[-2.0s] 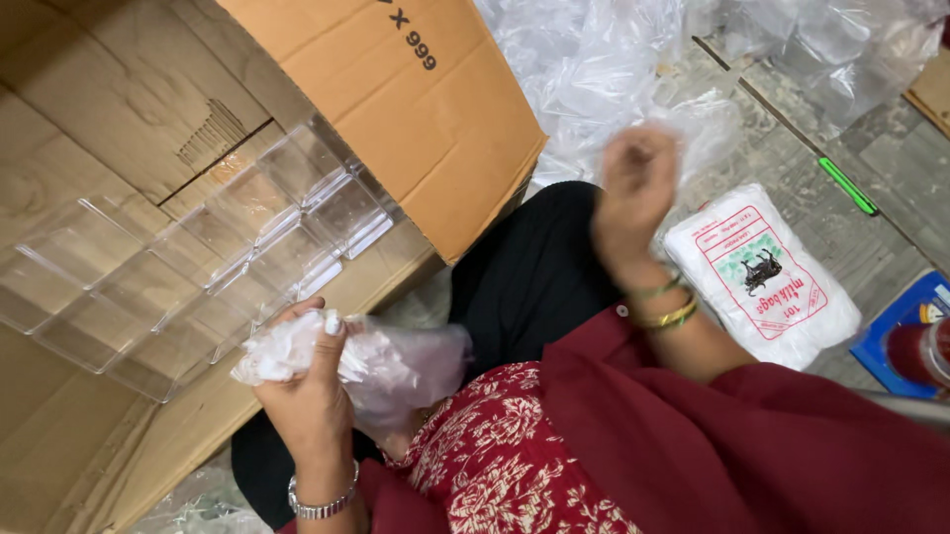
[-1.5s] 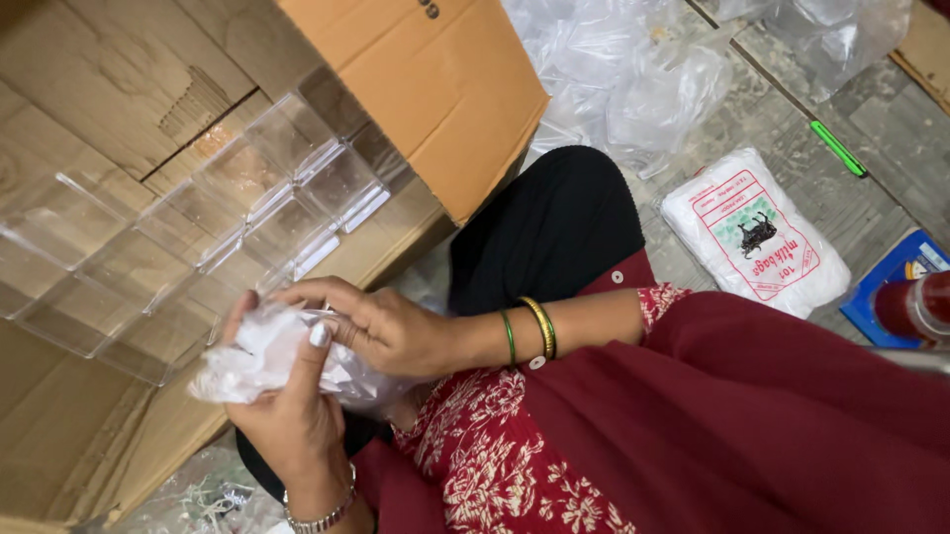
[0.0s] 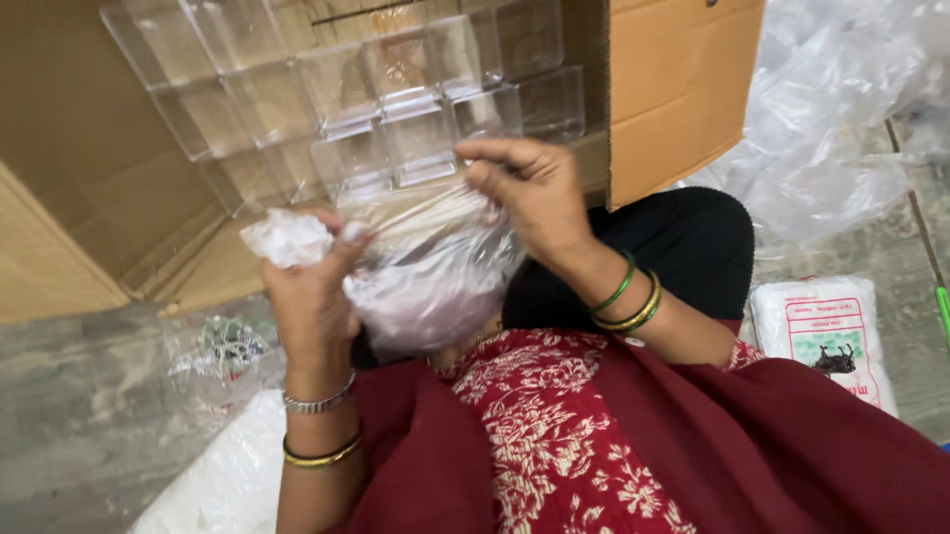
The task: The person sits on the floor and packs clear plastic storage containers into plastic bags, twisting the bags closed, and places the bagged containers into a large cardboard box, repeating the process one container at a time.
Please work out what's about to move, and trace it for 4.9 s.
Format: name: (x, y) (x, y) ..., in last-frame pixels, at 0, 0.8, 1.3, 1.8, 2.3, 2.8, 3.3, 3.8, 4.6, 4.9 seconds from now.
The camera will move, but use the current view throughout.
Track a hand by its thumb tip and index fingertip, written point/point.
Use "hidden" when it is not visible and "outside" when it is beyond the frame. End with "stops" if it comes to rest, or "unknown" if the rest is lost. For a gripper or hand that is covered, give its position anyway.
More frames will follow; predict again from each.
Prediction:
bunch of thin plastic bags: (408, 274) (398, 210) (409, 256) (486, 325) (540, 332) (557, 260) (560, 257) (451, 298) (445, 183) (472, 197)
clear plastic container: (338, 86) (350, 73) (381, 82) (466, 172) (712, 321) (896, 143) (891, 157) stops
left hand: (356, 226)/(330, 217) (345, 117)/(341, 127) (365, 143)/(354, 150) (420, 219)/(420, 201) (563, 242)/(549, 231) (504, 179)/(522, 156) (537, 191)/(515, 165) (413, 224)/(395, 217) (347, 56)/(362, 60) (436, 80)/(425, 90)
right hand: (469, 180)/(462, 162) (422, 80)/(415, 47) (441, 115)/(421, 100) (523, 171)/(504, 141) (742, 289)/(695, 256) (928, 154)/outside (726, 234)/(741, 157) (443, 214)/(441, 201) outside/(506, 2) (515, 23)/(526, 2)

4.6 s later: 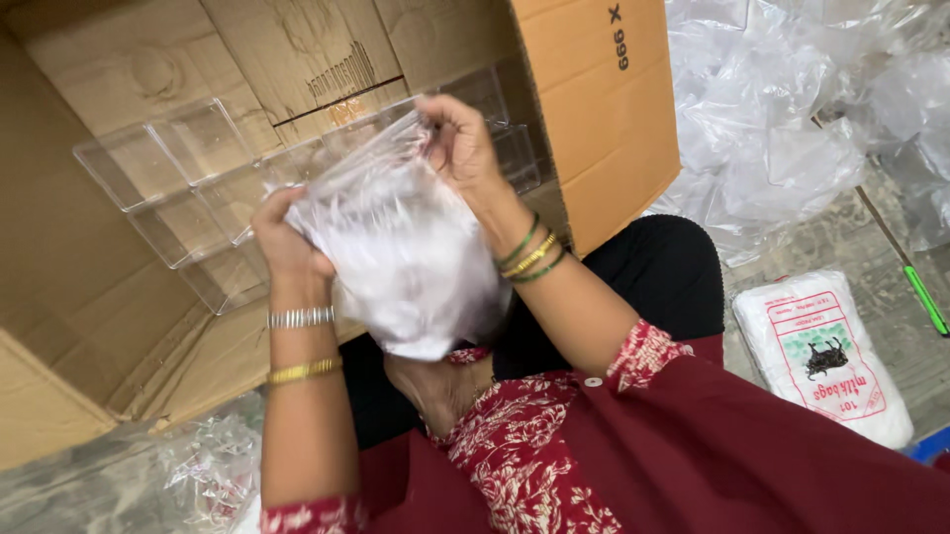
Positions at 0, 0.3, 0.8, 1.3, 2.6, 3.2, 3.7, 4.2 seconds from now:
bunch of thin plastic bags: (404, 267) (435, 270) (435, 284) (426, 318) (500, 350) (471, 340) (514, 292) (508, 286)
large cardboard box: (312, 156) (312, 156) (312, 156) (312, 156) (312, 156) (340, 173) (347, 151) (355, 147)
clear plastic container: (418, 132) (418, 132) (428, 178) (408, 217) (820, 164) (827, 135) (827, 135) hidden
left hand: (302, 173)/(315, 174) (387, 173)/(379, 183) (398, 182)/(407, 182) (350, 186)/(350, 197) (484, 279)/(484, 278) (428, 273)/(435, 258) (472, 230)/(486, 217) (500, 235)/(494, 219)
right hand: (426, 108)/(427, 116) (445, 120)/(452, 102) (435, 165)/(436, 164) (453, 184)/(431, 138) (810, 187)/(833, 221) (672, 247)/(662, 222) (665, 117)/(690, 85) (624, 129)/(680, 83)

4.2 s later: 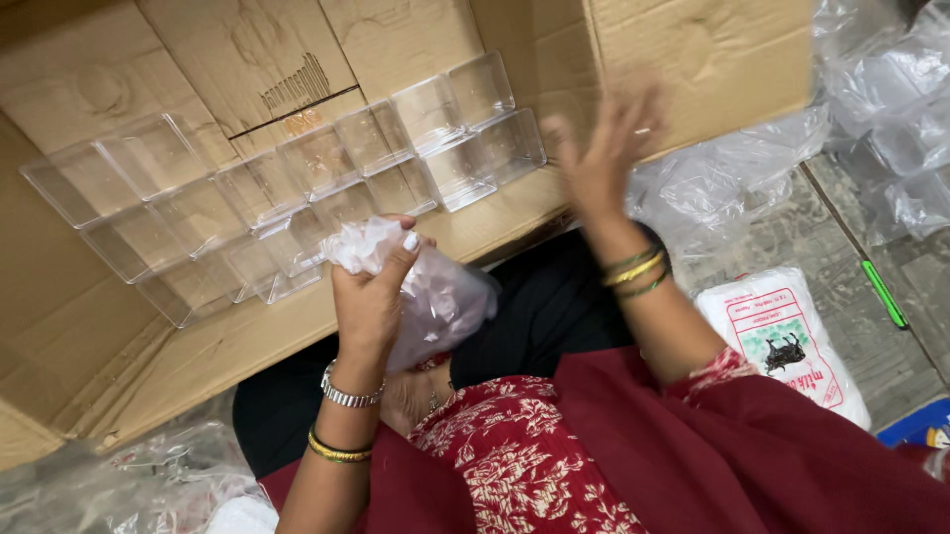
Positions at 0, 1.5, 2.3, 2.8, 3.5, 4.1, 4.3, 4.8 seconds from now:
bunch of thin plastic bags: (423, 289) (511, 250) (485, 233) (470, 242) (497, 321) (492, 314) (466, 294) (476, 293)
clear plastic container: (460, 172) (460, 172) (458, 123) (460, 148) (531, 220) (674, 200) (716, 193) (698, 177)
left hand: (412, 240)/(408, 224) (499, 159)/(517, 162) (449, 126)/(443, 141) (463, 151)/(462, 162) (474, 198)/(478, 199) (482, 256)/(469, 223) (452, 230)/(460, 204) (400, 218)/(425, 187)
right hand: (544, 134)/(590, 88) (684, 99)/(666, 100) (503, 91)/(500, 95) (492, 115)/(474, 111) (529, 195)/(515, 165) (708, 215)/(702, 202) (794, 194)/(808, 204) (703, 160)/(699, 146)

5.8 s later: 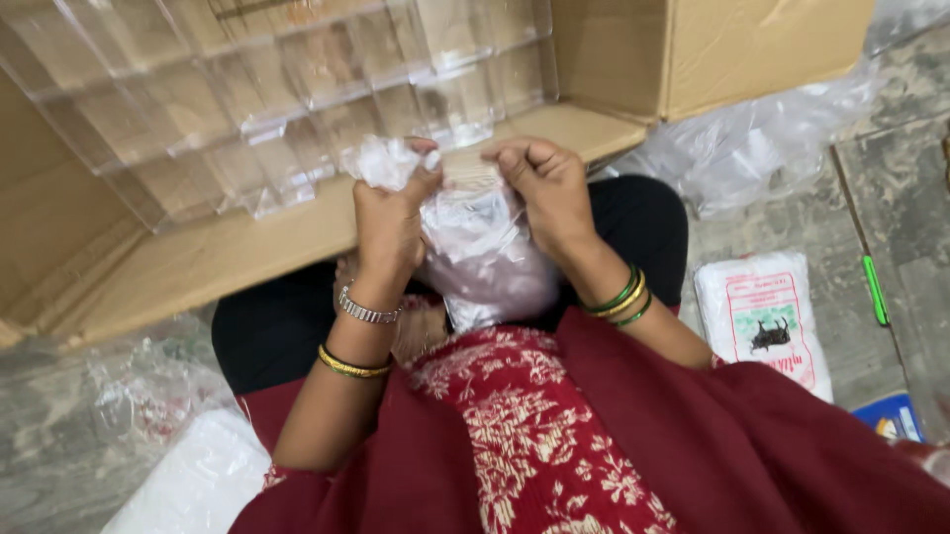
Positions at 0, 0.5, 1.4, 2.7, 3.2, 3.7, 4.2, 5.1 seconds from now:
bunch of thin plastic bags: (475, 237) (457, 153) (480, 237) (469, 222) (356, 251) (298, 199) (339, 116) (363, 208)
clear plastic container: (453, 30) (453, 30) (523, 65) (777, 159) hidden hidden hidden hidden
clear plastic container: hidden hidden (397, 50) (397, 50) (397, 50) (397, 50) (305, 16) (332, 94)
left hand: (436, 164)/(431, 153) (418, 52)/(428, 61) (462, 102)/(467, 112) (439, 143)/(434, 123) (302, 180)/(279, 158) (173, 87)/(200, 87) (248, 17)/(230, 2) (263, 74)/(284, 61)
right hand: (503, 155)/(492, 164) outside (517, 98)/(498, 81) (626, 194)/(633, 195) (378, 137)/(375, 126) (281, 68)/(282, 97) outside (370, 34)/(361, 4)

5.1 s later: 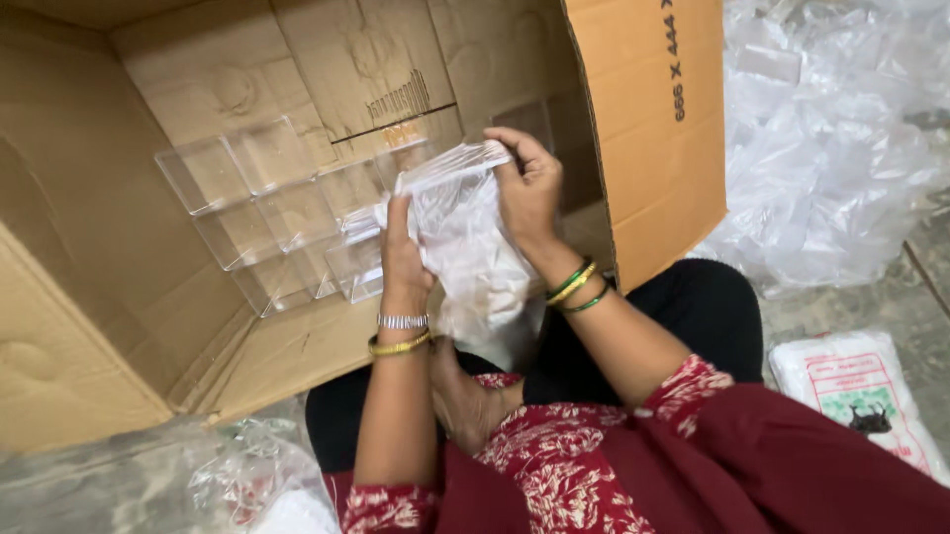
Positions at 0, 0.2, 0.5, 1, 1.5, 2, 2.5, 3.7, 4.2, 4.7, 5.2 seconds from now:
bunch of thin plastic bags: (475, 304) (471, 352) (474, 374) (547, 361) (562, 348) (472, 364) (438, 352) (416, 266) (425, 361) (511, 443) (516, 426)
clear plastic container: (460, 208) (482, 279) (539, 367) (828, 226) hidden hidden hidden hidden hidden hidden hidden
clear plastic container: hidden (394, 175) (394, 175) (394, 175) (394, 175) (394, 175) (394, 175) (393, 164) (427, 233) (412, 290) (447, 334)
left hand: (401, 193)/(414, 181) (414, 256)/(425, 243) (493, 308)/(493, 310) (552, 328)/(530, 299) (508, 307)/(511, 262) (458, 332)/(423, 294) (379, 311)/(362, 303) (364, 185)/(363, 182) (384, 287)/(385, 285) (428, 334)/(413, 310) (452, 349)/(446, 351)
right hand: (493, 157)/(488, 136) (516, 218)/(504, 192) (563, 331)/(538, 301) (895, 219)/(883, 199) (888, 136)/(908, 134) (503, 295)/(493, 284) (459, 256)/(455, 235) (429, 146)/(408, 115) (471, 237)/(443, 231) (537, 352)/(496, 274) (565, 418)/(532, 295)

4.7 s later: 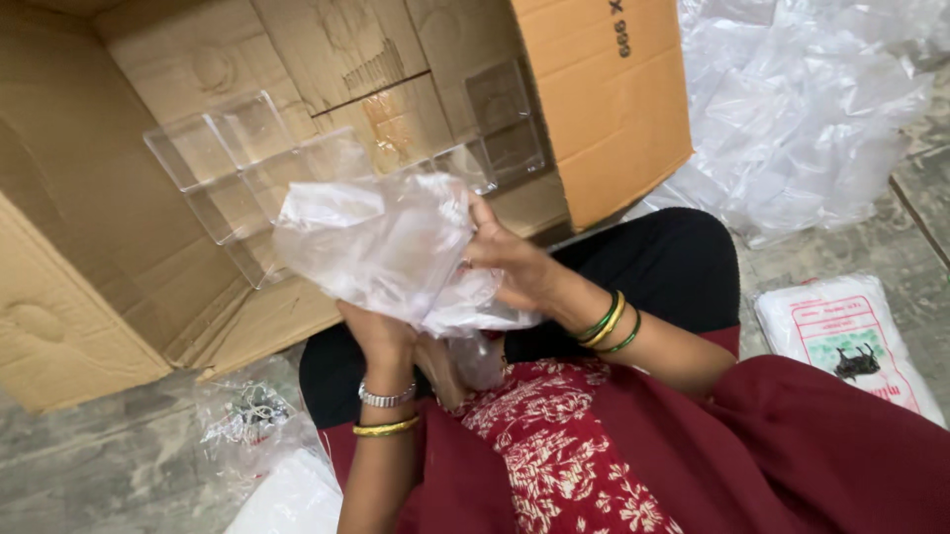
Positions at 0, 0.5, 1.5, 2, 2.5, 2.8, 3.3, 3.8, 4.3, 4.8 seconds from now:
bunch of thin plastic bags: (468, 353) (491, 360) (461, 382) (467, 383) (468, 377) (468, 374) (471, 377) (482, 370) (506, 309) (563, 281)
clear plastic container: (393, 245) (432, 289) (457, 289) (468, 287) (471, 291) (470, 296) (460, 309) (459, 317) (569, 294) (807, 190)
left hand: (385, 256)/(373, 237) (427, 290)/(423, 295) (457, 307)/(441, 255) (474, 321)/(458, 265) (483, 330)/(470, 283) (484, 343)/(474, 300) (480, 349)/(472, 312) (475, 324)/(466, 296) (548, 291)/(536, 270) (553, 233)/(544, 203)
right hand: (467, 248)/(439, 193) (498, 308)/(474, 212) (495, 315)/(477, 199) (512, 317)/(473, 227) (511, 317)/(478, 236) (509, 327)/(478, 242) (502, 328)/(474, 243) (528, 263)/(502, 230) (664, 238)/(594, 234) (802, 186)/(852, 197)

